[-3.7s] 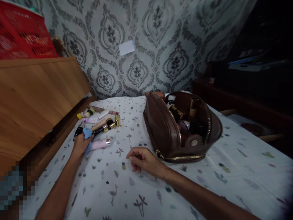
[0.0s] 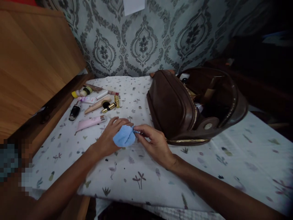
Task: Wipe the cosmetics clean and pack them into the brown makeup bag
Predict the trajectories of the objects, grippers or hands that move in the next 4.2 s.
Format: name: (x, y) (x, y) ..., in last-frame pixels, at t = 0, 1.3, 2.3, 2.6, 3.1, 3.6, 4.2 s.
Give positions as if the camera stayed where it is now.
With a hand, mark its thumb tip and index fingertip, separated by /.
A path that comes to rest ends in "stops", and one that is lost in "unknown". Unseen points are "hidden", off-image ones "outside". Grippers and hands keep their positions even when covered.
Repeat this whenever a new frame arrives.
blue cleaning cloth: (124, 136) (120, 139) (112, 136) stops
black tube with silver cap: (136, 131) (134, 134) (128, 134) (125, 130) (126, 131) (127, 133) (128, 134)
left hand: (128, 134)/(132, 126) (129, 140)/(129, 132) (118, 135)/(121, 133) unknown
right hand: (136, 133)/(133, 131) (134, 136)/(131, 137) (133, 133)/(137, 132) (134, 137)/(132, 130) stops

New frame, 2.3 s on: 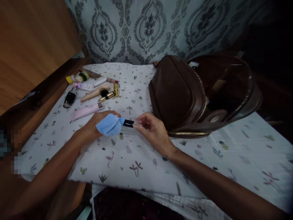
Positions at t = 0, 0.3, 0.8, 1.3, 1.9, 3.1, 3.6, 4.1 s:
blue cleaning cloth: (110, 125) (109, 125) (108, 124) (107, 123) (108, 123) (110, 127) (113, 128) (169, 137)
black tube with silver cap: (127, 123) (125, 120) (125, 121) (126, 122) (127, 124) (129, 122) (145, 121) hidden
right hand: (133, 123)/(137, 123) (134, 127)/(133, 120) (137, 124)/(133, 118) (137, 119)/(134, 119) (137, 123)/(133, 120) (141, 119)/(138, 116) (176, 126)/(166, 119) unknown

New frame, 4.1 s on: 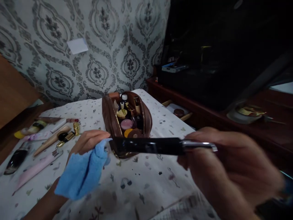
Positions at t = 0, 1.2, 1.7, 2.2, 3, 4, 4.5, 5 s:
blue cleaning cloth: (83, 173) (110, 167) (104, 162) (97, 157) (88, 181) (103, 171) (93, 173) (33, 159)
black tube with silver cap: (158, 146) (148, 94) (112, 122) (134, 140) (129, 114) (125, 122) (121, 120) hidden
pink tube with silver cap: (37, 169) (37, 169) (37, 169) (37, 169) (37, 169) (37, 169) (37, 169) (53, 155)
left hand: (102, 146)/(111, 136) (114, 145)/(123, 136) unknown
right hand: (190, 144)/(193, 135) (166, 92)/(168, 94) (128, 171)/(136, 165) (150, 120)/(149, 123) (133, 108)/(137, 113) (131, 116)/(132, 121) (130, 121)/(127, 127) (92, 176)/(97, 182)

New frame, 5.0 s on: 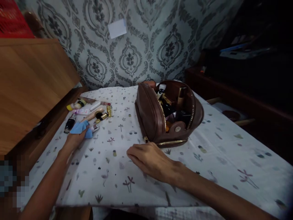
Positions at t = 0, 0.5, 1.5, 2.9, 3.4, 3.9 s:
blue cleaning cloth: (81, 128) (92, 135) (99, 127) (107, 139) (105, 142) (109, 145)
pink tube with silver cap: (93, 129) (98, 129) (122, 150) (120, 149) (120, 156) (120, 149)
left hand: (89, 126)/(90, 126) (99, 134)/(100, 135) (106, 126)/(108, 119) (111, 130)/(116, 140) (110, 136)/(117, 134) (115, 136)/(112, 145)
right hand: (130, 154)/(133, 160) (115, 146)/(110, 141) (116, 139)/(114, 135) (114, 144)/(117, 138) (115, 143)/(115, 149) (114, 157)/(118, 151)

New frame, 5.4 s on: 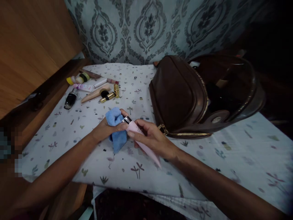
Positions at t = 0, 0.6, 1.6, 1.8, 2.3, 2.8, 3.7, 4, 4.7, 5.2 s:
blue cleaning cloth: (116, 126) (119, 124) (125, 125) (126, 126) (108, 112) (105, 113) (112, 117) (116, 120) (118, 119) (120, 126)
pink tube with silver cap: (142, 142) (141, 138) (125, 130) (133, 126) (122, 122) (121, 123) (125, 120) (126, 120) (128, 119) (130, 121)
left hand: (129, 125)/(127, 119) (124, 112)/(127, 109) unknown
right hand: (126, 135)/(132, 133) (133, 121)/(129, 121) (132, 124)/(130, 118) (132, 124)/(131, 120) (134, 121)/(136, 116) (136, 122)/(135, 116) (135, 120)/(136, 119) (134, 121)/(137, 123) (133, 122)/(136, 118) (136, 120)/(140, 123)

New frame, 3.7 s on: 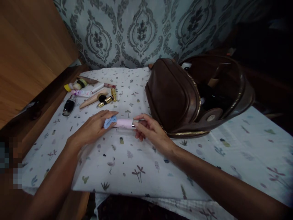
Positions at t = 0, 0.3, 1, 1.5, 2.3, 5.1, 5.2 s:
blue cleaning cloth: (110, 122) (113, 124) (116, 123) (119, 130) hidden (177, 99) (181, 99)
pink tube with silver cap: (123, 123) (124, 124) (126, 123) (128, 124) (224, 92) (200, 73) (200, 73)
left hand: (116, 123)/(118, 113) (119, 123)/(122, 107) (120, 124)/(123, 113) (119, 127)/(129, 115) unknown

